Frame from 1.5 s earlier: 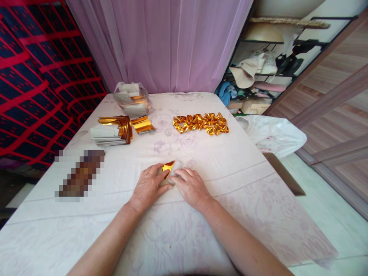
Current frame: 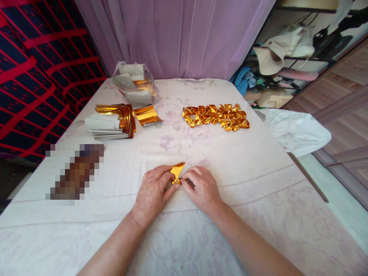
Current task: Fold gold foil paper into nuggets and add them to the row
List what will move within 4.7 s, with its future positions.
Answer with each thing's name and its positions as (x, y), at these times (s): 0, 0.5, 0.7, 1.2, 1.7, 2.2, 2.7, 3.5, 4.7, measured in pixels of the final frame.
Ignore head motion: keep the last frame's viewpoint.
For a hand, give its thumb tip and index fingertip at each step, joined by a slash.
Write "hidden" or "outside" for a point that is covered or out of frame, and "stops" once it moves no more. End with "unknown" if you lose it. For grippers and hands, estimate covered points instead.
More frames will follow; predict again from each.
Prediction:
gold foil paper piece: (179, 172) (179, 172) (178, 172) (179, 172) (183, 179) (182, 180) (179, 177) (179, 172) (179, 172)
left hand: (176, 183)/(174, 181) (176, 182)/(174, 181) (175, 181)/(174, 181) (175, 182)/(174, 181) (169, 180)/(173, 180) (177, 189)/(175, 177) (178, 194)/(177, 180) (173, 184)/(179, 176) (175, 190)/(180, 176)
right hand: (184, 178)/(183, 182) (183, 178)/(183, 181) (182, 179)/(183, 181) (189, 178)/(187, 180) (201, 179)/(189, 176) (195, 182)/(187, 178) (187, 187)/(180, 185) (187, 179)/(188, 181) (193, 179)/(184, 177)

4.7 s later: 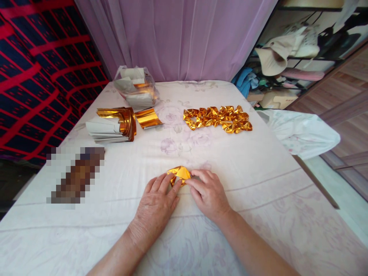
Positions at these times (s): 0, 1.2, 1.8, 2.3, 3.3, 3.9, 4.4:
left hand: (176, 195)/(181, 180) (175, 196)/(183, 184) (171, 196)/(177, 191) (162, 181)/(165, 180) (175, 185)/(173, 181) (174, 188)/(174, 182) (172, 178)/(173, 179)
right hand: (193, 184)/(184, 182) (197, 188)/(187, 185) (194, 188)/(186, 184) (189, 186)/(183, 184) (186, 187)/(182, 183) (189, 182)/(184, 181) (188, 176)/(184, 177)

